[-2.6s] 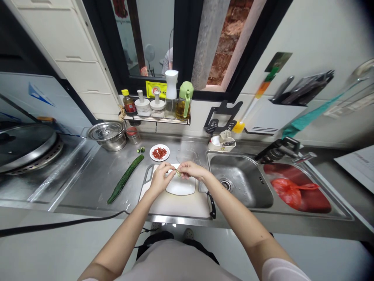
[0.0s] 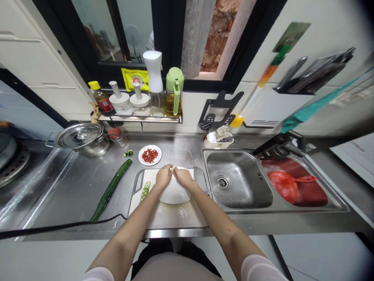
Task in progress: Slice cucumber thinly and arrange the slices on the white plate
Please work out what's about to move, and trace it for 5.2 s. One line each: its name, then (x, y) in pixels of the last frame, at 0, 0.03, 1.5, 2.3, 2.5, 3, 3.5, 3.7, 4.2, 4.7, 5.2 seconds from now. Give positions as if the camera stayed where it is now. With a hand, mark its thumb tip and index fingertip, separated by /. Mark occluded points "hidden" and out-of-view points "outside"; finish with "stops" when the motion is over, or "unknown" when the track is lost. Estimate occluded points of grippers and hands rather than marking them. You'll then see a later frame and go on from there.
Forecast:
thin cucumber slice: hidden hidden hidden hidden hidden hidden hidden hidden (142, 206) (141, 206) (155, 198)
left hand: (171, 172)/(173, 167) (171, 172)/(173, 167) (172, 172)/(170, 168) (172, 171)/(170, 168) (172, 171)/(170, 168) (172, 171)/(170, 168) (161, 171)/(159, 169) (150, 180)/(148, 178) (138, 205)/(134, 205) (139, 209)/(137, 210) (154, 198)/(150, 196)
right hand: (174, 173)/(175, 171) (174, 173)/(175, 171) (177, 172)/(178, 173) (177, 172)/(176, 172) (177, 171)/(176, 172) (177, 172)/(177, 172) (180, 174)/(178, 174) (180, 178)/(177, 176) (188, 189)/(185, 187) (188, 194)/(185, 192) (167, 195)/(164, 193)

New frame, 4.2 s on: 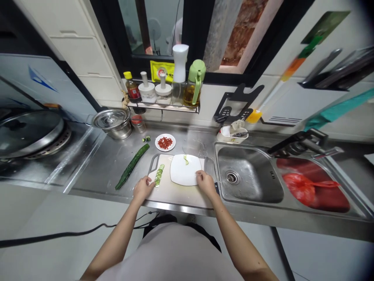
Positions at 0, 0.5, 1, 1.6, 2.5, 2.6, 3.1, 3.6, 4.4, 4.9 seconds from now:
thin cucumber slice: (157, 183) (156, 184) (170, 175) (177, 176) (180, 175) (181, 176) (182, 177) (184, 181) (184, 172) (187, 162)
left hand: (154, 182)/(150, 182) (155, 186)/(153, 186) (170, 174)/(166, 174) (176, 173)/(175, 172) (176, 173)/(177, 173) (176, 173)/(178, 174) (181, 175)/(181, 178) (184, 176)/(182, 170) (186, 170)/(184, 165) (186, 162)/(184, 159)
right hand: (199, 175)/(196, 173) (198, 179)/(195, 178) (181, 174)/(178, 172) (179, 172)/(178, 176) (181, 173)/(181, 175) (181, 173)/(180, 176) (182, 173)/(183, 176) (185, 178)/(184, 181) (185, 170)/(186, 172) (189, 162)/(189, 161)

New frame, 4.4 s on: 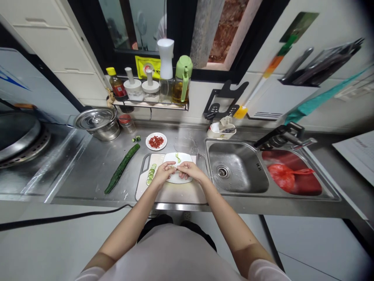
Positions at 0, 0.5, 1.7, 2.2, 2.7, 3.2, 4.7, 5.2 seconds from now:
thin cucumber slice: (176, 169) (179, 159) stops
left hand: (178, 168)/(176, 163) (178, 159)/(176, 157) (173, 157)/(174, 155) (177, 156)/(175, 156) (177, 156)/(175, 156) (177, 156)/(175, 157) (156, 167)/(156, 167) (145, 185)/(144, 183)
right hand: (177, 167)/(178, 170) (181, 159)/(181, 159) (182, 156)/(183, 155) (182, 156)/(186, 156) (183, 156)/(187, 154) (183, 155)/(186, 154) (199, 169)/(197, 170) (195, 183)/(193, 184)

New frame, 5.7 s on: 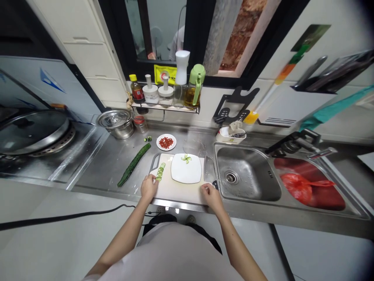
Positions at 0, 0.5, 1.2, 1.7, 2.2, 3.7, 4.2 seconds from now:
thin cucumber slice: (158, 179) (173, 173) (184, 173) (187, 172) (191, 178) (195, 168) (195, 169)
left hand: (157, 180)/(155, 179) (172, 173)/(169, 172) (184, 171)/(183, 171) (186, 171)/(185, 172) (189, 175)/(188, 175) (193, 169)/(193, 165) (194, 168)/(194, 168)
right hand: (203, 187)/(201, 189) (190, 177)/(189, 178) (187, 171)/(186, 174) (190, 170)/(189, 173) (193, 175)/(193, 178) (197, 172)/(198, 173) (197, 170)/(198, 172)

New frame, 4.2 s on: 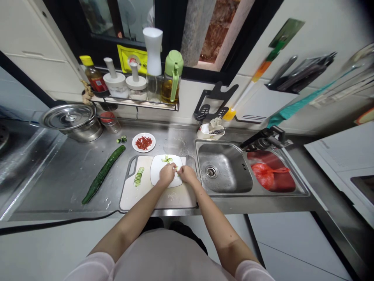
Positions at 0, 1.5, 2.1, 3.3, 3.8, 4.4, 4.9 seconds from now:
left hand: (175, 169)/(176, 168) (176, 168)/(176, 167) (176, 168)/(176, 166) (155, 173)/(154, 172) (131, 183)/(130, 181) (135, 183)/(132, 182) (135, 184)/(133, 183)
right hand: (178, 171)/(179, 173) (180, 171)/(183, 174) (180, 171)/(183, 174) (188, 171)/(190, 176) (183, 174)/(186, 178) stops

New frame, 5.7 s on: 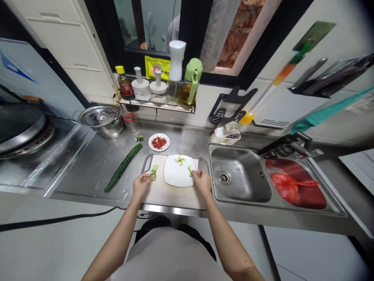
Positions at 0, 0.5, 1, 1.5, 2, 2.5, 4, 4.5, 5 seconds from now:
thin cucumber slice: (153, 177) (169, 171) (175, 171) (177, 174) (178, 176) (180, 177) (186, 182) (190, 169) (191, 169)
left hand: (153, 175)/(150, 176) (168, 169)/(166, 167) (174, 170)/(173, 168) (174, 171)/(175, 172) (174, 173)/(176, 173) (174, 175)/(177, 173) (187, 182)/(185, 177) (188, 172)/(187, 170) (188, 170)/(188, 169)
right hand: (193, 171)/(196, 174) (176, 169)/(175, 169) (176, 168)/(175, 171) (179, 170)/(179, 174) (179, 172)/(179, 174) (179, 173)/(180, 176) (184, 179)/(190, 182) (190, 171)/(195, 173) (192, 170)/(193, 171)

